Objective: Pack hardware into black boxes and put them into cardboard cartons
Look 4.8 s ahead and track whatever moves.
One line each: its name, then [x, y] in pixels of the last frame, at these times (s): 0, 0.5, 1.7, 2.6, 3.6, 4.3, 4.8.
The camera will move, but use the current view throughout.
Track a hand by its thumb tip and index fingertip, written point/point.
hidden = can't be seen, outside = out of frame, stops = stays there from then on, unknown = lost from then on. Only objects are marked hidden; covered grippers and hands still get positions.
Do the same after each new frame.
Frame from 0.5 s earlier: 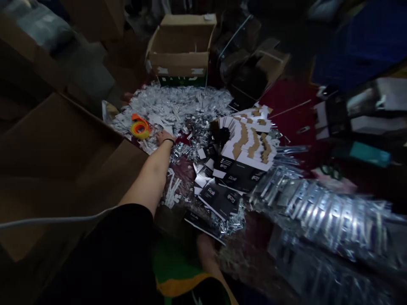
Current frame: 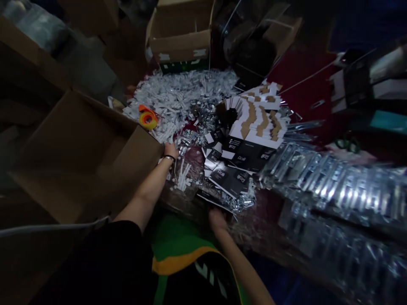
black Roll box: [215, 203] [206, 204] [207, 208] [207, 204] [209, 200] [205, 200] [210, 207]
plastic-wrapped metal hardware: hidden hidden hidden hidden hidden [300, 225] [290, 220]
left hand: [178, 150]/[177, 146] [183, 173]/[181, 167] [193, 182]/[191, 180] [202, 219]/[209, 215] [216, 209]/[220, 206] [196, 207]/[196, 193] [193, 210]/[197, 198]
right hand: [211, 214]/[207, 211] [202, 220]/[197, 209] [252, 203]/[254, 197] [250, 187]/[252, 183] [251, 205]/[248, 203] [217, 211]/[215, 203] [269, 215]/[285, 218]

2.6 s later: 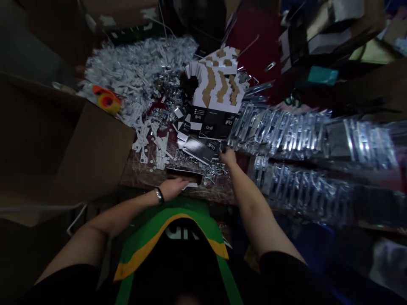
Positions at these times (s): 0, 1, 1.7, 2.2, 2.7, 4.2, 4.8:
black Roll box: [184, 176] [188, 174] [183, 174] [189, 179] [188, 181] [175, 176] [186, 178]
left hand: [181, 190]/[188, 185] [194, 180]/[198, 177] [176, 183]/[174, 170] [174, 186]/[175, 174] [173, 185]/[177, 175] [161, 135]/[161, 130] [178, 180]/[179, 176]
right hand: [221, 154]/[222, 151] [222, 169]/[220, 168] [195, 181]/[192, 175] [238, 174]/[250, 174] unknown

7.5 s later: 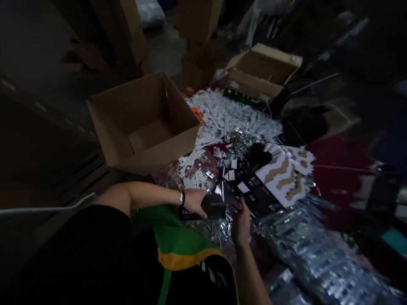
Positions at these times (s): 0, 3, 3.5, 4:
black Roll box: [214, 206] hidden hidden [160, 116]
black Roll box: [264, 193] hidden [246, 215] [204, 228]
left hand: [206, 220]/[208, 201] [236, 161]/[246, 146] [252, 187]/[243, 178] [199, 221]/[204, 209]

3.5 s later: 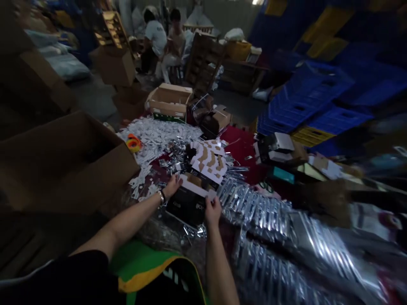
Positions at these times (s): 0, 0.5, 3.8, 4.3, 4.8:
black Roll box: [189, 202] [165, 235] [163, 224] stops
stack of flat black boxes: [207, 164] [207, 164] hidden [210, 164] [212, 156]
left hand: [186, 178]/[182, 175] [158, 230]/[163, 218] [158, 189]/[153, 189] [157, 192]/[153, 187] [154, 191]/[150, 190]
right hand: [209, 199]/[208, 195] [179, 235]/[176, 222] unknown

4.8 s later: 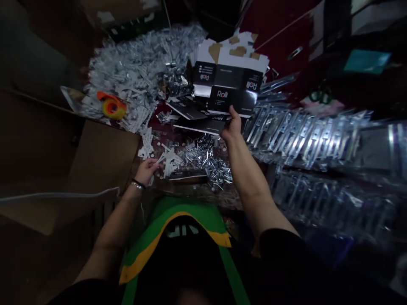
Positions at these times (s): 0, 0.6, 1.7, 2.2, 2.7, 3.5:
stack of flat black boxes: [228, 80] [231, 74] [223, 71] [226, 63] [228, 81] [232, 87]
white plastic hardware piece: [160, 159] [193, 194] hidden hidden hidden hidden
left hand: [163, 166]/[159, 164] [186, 192]/[186, 189] [222, 103]/[217, 102] [201, 92]/[212, 90] [218, 123]/[222, 122] [156, 174]/[156, 170]

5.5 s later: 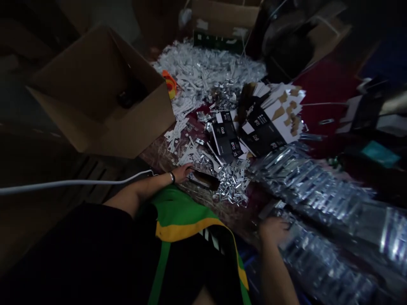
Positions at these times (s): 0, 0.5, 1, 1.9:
black Roll box: [203, 180] [199, 177] [199, 171] [201, 177]

